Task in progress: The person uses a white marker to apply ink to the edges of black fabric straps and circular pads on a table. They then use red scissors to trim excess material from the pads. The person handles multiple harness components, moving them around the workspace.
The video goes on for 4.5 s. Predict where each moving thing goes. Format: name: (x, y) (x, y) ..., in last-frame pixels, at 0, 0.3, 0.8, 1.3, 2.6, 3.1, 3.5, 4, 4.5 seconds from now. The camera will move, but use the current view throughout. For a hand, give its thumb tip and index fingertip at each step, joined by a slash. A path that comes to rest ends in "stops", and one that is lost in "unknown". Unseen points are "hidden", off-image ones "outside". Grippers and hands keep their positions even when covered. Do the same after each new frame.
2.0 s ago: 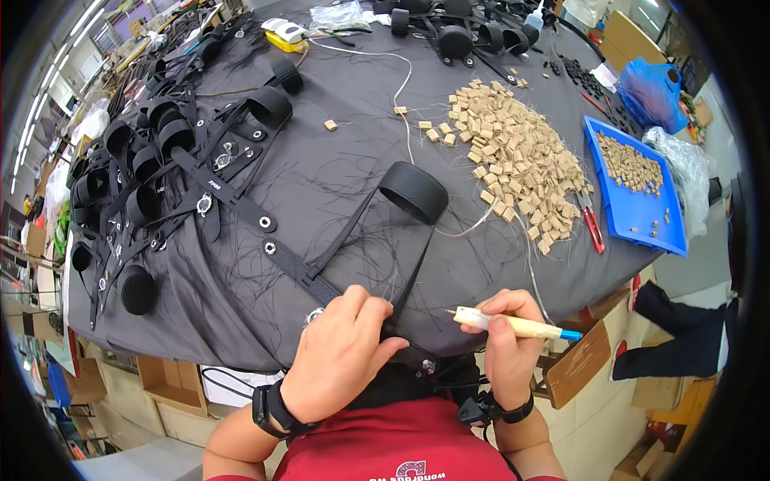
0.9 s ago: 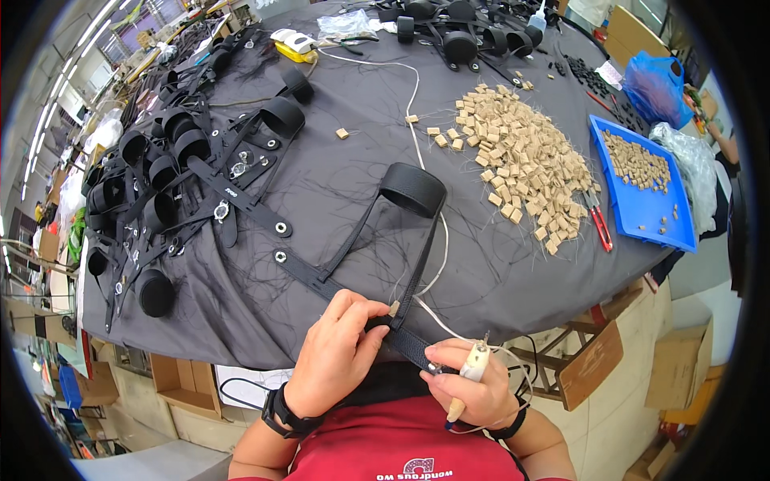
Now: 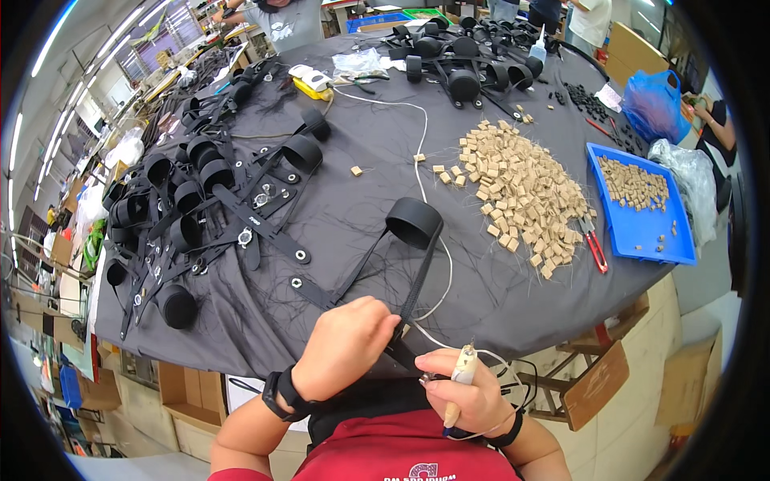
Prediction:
white corded pen tool with blue end: (460, 385) (463, 385) (470, 386) (464, 388) (473, 367) (472, 369) (482, 367) (481, 334) (476, 336)
left hand: (396, 321)/(380, 327) (381, 325)/(380, 317) (387, 334)/(388, 327) (386, 336)/(392, 329) (330, 379)/(328, 365) (397, 343)/(394, 323) (393, 338)/(396, 327) (400, 336)/(397, 332) (403, 328)/(399, 326)
right hand: (423, 391)/(426, 381) (427, 389)/(431, 381) (431, 389)/(436, 381) (431, 393)/(433, 384) (442, 373)/(448, 363) (442, 374)/(445, 365) (447, 368)/(455, 346) (442, 327)/(452, 324) (439, 329)/(448, 325)

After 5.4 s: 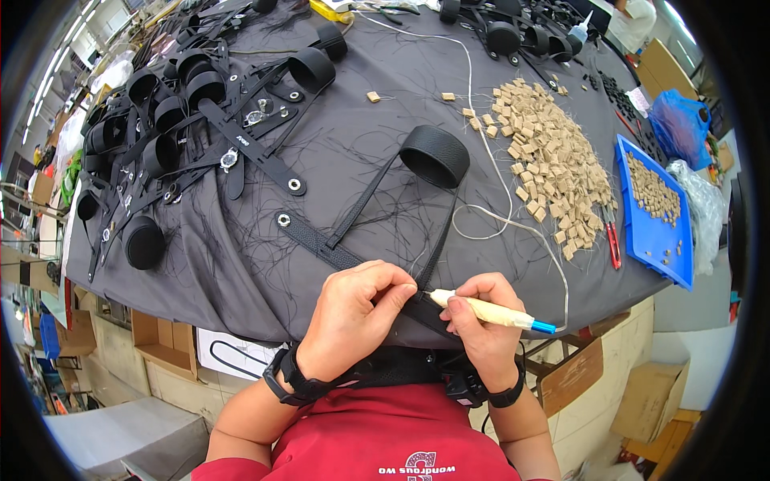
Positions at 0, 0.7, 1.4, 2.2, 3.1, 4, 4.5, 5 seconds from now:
white corded pen tool with blue end: (490, 311) (523, 305) (653, 283) (548, 194) (417, 179) (447, 196) (441, 226) (430, 235)
black strap harness with round cup: (390, 224) (405, 225) (426, 102) (365, 254) (366, 261) (369, 258) (364, 265) (363, 269)
left hand: (410, 287)/(407, 285) (332, 231)/(334, 187) (346, 75)/(396, 76) (376, 195)/(367, 203) (364, 291)/(347, 239) (371, 284)/(351, 237) (364, 279)/(340, 268) (335, 266)/(332, 262)
right hand: (447, 297)/(458, 294) (507, 285)/(505, 287) (657, 260)/(641, 257) (502, 168)/(496, 175) (383, 178)/(389, 197) (403, 189)/(410, 204) (385, 224)/(398, 228) (373, 236)/(389, 237)

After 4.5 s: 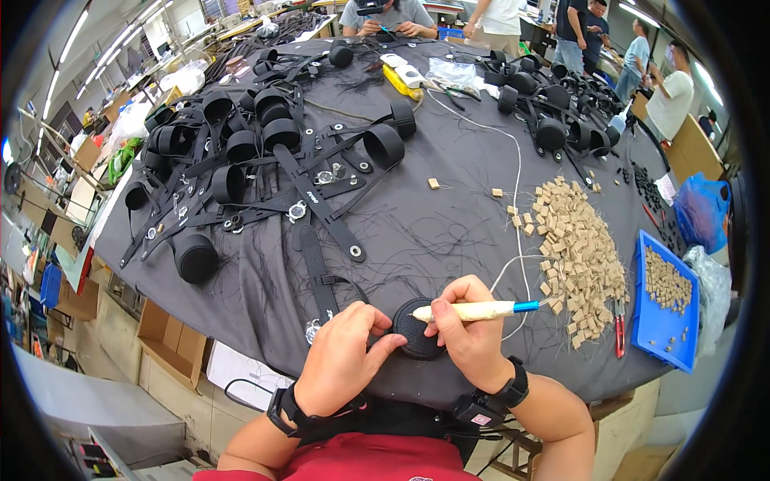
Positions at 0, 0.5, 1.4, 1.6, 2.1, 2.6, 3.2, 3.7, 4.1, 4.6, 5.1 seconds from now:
white corded pen tool with blue end: (475, 310) (465, 316) (464, 315) (466, 313) (472, 310) (474, 306) (468, 310) (466, 313) (469, 310) (483, 290) (557, 260)
black strap harness with round cup: (404, 331) (404, 334) (403, 334) (403, 334) (403, 333) (405, 331) (406, 334) (407, 333) (405, 333) (408, 328) (418, 340)
left hand: (401, 342)/(382, 330) (379, 327)/(378, 324) (385, 320)/(383, 318) (388, 321)/(384, 319) (371, 313)/(363, 304) (393, 348)/(388, 346) (390, 325)/(385, 323) (391, 323)/(384, 321) (376, 312)/(374, 310) (388, 346)/(391, 306) (379, 330)/(377, 321)
right hand: (431, 301)/(440, 306) (419, 309)/(431, 312) (416, 311)/(428, 314) unknown

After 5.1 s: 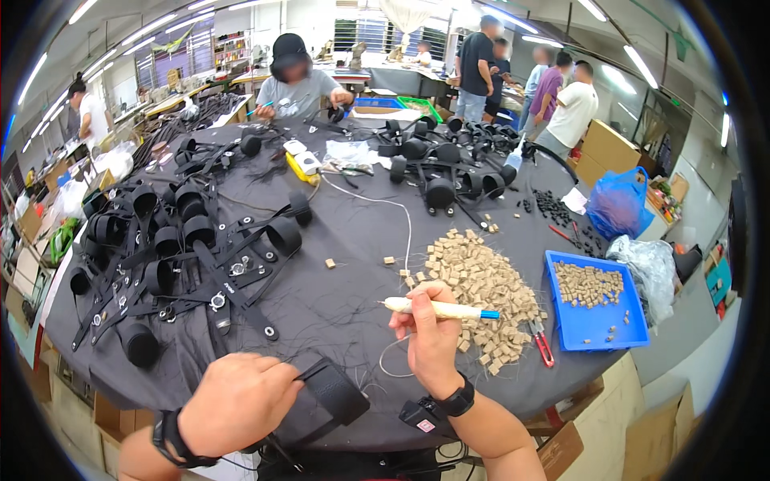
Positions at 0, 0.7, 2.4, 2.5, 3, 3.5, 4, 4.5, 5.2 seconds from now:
white corded pen tool with blue end: (440, 309) (449, 305) (383, 336) (382, 337) (379, 341) (372, 347) stops
black strap harness with round cup: (327, 394) (328, 375) (332, 380) (330, 379) (330, 379) (333, 382) (340, 384) stops
left hand: (294, 390)/(291, 383) (304, 336)/(300, 358) (318, 381)/(304, 377) (314, 372)/(300, 372) (314, 336)/(311, 336) (315, 331)/(312, 332) stops
right hand: (419, 293)/(413, 296) (427, 290)/(423, 293) (348, 337)/(356, 328) (348, 337)/(356, 328) (347, 339)/(354, 336) (343, 349)/(350, 343) stops

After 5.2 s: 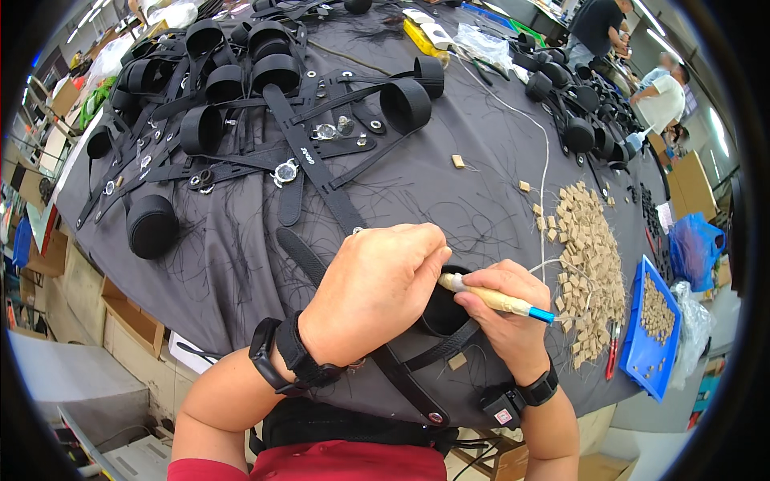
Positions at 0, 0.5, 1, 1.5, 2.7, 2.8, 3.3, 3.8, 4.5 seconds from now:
white corded pen tool with blue end: (494, 298) (491, 300) (489, 301) (488, 301) (652, 282) (651, 278) (645, 282) (625, 263) (530, 286)
black strap harness with round cup: (427, 329) (413, 327) (417, 330) (420, 330) (420, 178) (490, 103) (550, 91) stops
black strap harness with round cup: (316, 153) (316, 153) (316, 153) (316, 153) (316, 153) (316, 153) (316, 153) (339, 153) (385, 261)
left hand: (441, 253)/(434, 254) (429, 251)/(426, 253) (434, 251)/(428, 253) (432, 249)/(429, 254) (537, 112)/(520, 106) (567, 43)/(540, 46) (343, 83)/(343, 75) (291, 137)/(291, 115) (316, 332)/(335, 303)
right hand: (455, 296)/(467, 280) (451, 302)/(461, 284) (447, 302)/(460, 284) (448, 301)/(459, 283) (663, 274)/(655, 272) (661, 271)/(655, 269) (656, 271)/(646, 270) (634, 246)/(623, 248) (507, 280)/(499, 271)

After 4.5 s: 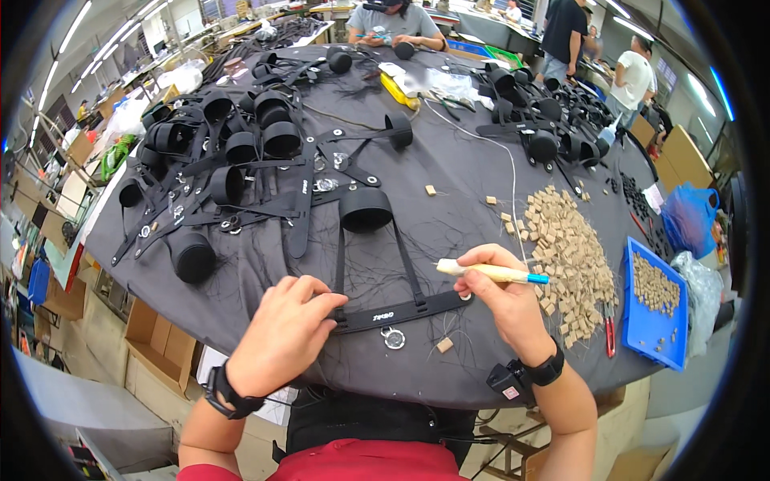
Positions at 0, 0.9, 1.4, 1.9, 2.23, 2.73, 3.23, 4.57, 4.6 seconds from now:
white corded pen tool with blue end: (491, 272) (500, 266) (480, 285) (477, 291) (475, 291) (476, 291) (477, 290) (483, 285) (485, 284)
left hand: (327, 328)/(340, 303) (428, 301)/(425, 292) (413, 281)/(402, 278) (421, 277)/(408, 277) (421, 276)/(408, 276) (417, 270)/(405, 270) (404, 293)/(401, 289) (340, 238)/(344, 225) (313, 229)/(319, 213)
right hand: (469, 269)/(464, 265) (495, 246)/(488, 261) (449, 277)/(451, 281) (442, 287)/(447, 289) (442, 287)/(446, 288) (443, 287)/(447, 288) (445, 284)/(448, 287) (456, 277)/(457, 281) (457, 277)/(459, 281)

